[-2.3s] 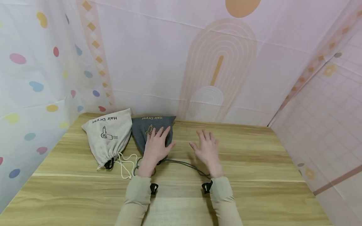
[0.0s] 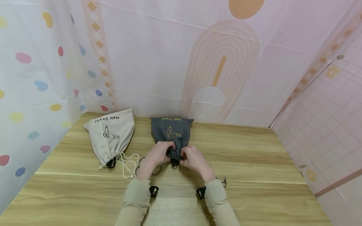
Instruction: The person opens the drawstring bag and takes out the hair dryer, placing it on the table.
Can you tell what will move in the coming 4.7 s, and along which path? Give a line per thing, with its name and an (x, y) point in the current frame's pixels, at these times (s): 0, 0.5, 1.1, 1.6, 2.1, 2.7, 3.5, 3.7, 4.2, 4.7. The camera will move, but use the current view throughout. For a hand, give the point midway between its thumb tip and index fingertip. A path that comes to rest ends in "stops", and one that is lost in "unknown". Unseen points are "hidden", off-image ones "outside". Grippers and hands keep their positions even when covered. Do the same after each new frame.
dark gray drawstring bag: (172, 136) (181, 136) (187, 135) stops
left hand: (163, 154) (172, 153) (175, 152) (175, 153) (175, 153) (173, 152) (174, 152) (174, 149) (173, 149) (171, 147)
right hand: (173, 160) (181, 159) (183, 158) (184, 158) (185, 157) (187, 158) (184, 156) (185, 155) (187, 154) (191, 154)

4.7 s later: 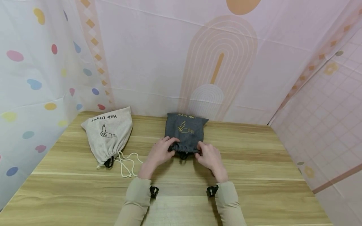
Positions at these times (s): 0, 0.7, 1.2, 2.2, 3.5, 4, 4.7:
left hand: (169, 146) (163, 145) (161, 146) (159, 149) (163, 150) (163, 150) (166, 150)
right hand: (189, 152) (192, 152) (194, 151) (199, 153) (195, 155) (184, 160) (179, 151)

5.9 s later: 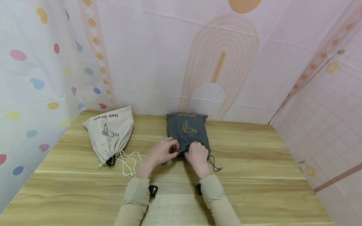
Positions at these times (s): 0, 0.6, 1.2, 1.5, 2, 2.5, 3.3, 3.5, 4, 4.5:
dark gray drawstring bag: (187, 134) (190, 134) (189, 140) (191, 142) (189, 144) (189, 145) (190, 146) stops
left hand: (170, 151) (175, 154) (172, 147) (167, 143) (160, 141) (157, 144) (155, 145) stops
right hand: (182, 151) (188, 151) (199, 150) (201, 150) (202, 150) (203, 150) (204, 154) (203, 155) (205, 154) (207, 154)

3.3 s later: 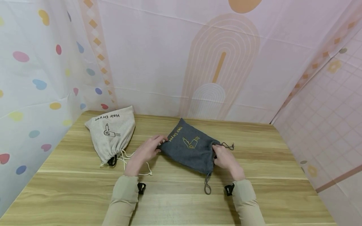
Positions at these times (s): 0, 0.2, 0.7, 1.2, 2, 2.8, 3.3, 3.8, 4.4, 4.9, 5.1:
dark gray drawstring bag: (191, 146) (191, 146) (191, 147) (191, 148) (192, 149) (192, 150) (192, 150) (192, 151) (192, 155) stops
white hair dryer with black cord: hidden hidden (216, 154) (218, 154) (219, 154) (221, 155) (222, 155) (224, 155) (221, 154) stops
left hand: (156, 144) (156, 144) (154, 144) (154, 144) (159, 145) (158, 148) (156, 148) (156, 148) (161, 151) (172, 134) (175, 133)
right hand: (204, 154) (204, 155) (206, 154) (208, 154) (210, 153) (211, 154) (213, 155) (215, 155) (212, 152) stops

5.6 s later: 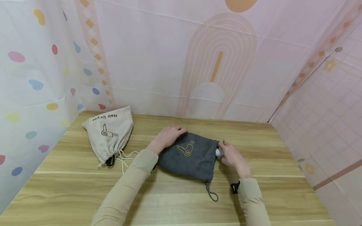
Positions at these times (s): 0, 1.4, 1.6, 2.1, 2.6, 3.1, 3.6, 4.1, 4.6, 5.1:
left hand: (176, 133) (167, 132) (165, 132) (165, 132) (167, 138) (173, 158) (172, 161) stops
right hand: (210, 151) (213, 153) (214, 154) (217, 156) (214, 155) (215, 155) (215, 155) (220, 157) (222, 158) (223, 161)

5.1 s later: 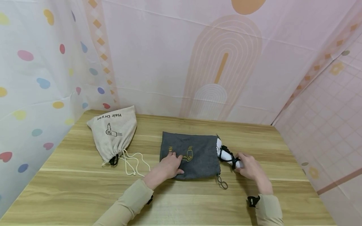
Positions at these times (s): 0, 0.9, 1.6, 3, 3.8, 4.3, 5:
dark gray drawstring bag: (190, 156) (190, 157) (190, 158) (189, 154) (186, 152) (186, 152) (199, 155)
white hair dryer with black cord: (225, 154) (226, 154) (227, 153) (229, 148) (233, 145) (238, 141) (242, 135)
left hand: (175, 163) (178, 166) (178, 165) (174, 162) (174, 161) (179, 161) (183, 162)
right hand: (226, 162) (227, 164) (229, 163) (238, 161) (246, 158) (249, 157) (248, 154)

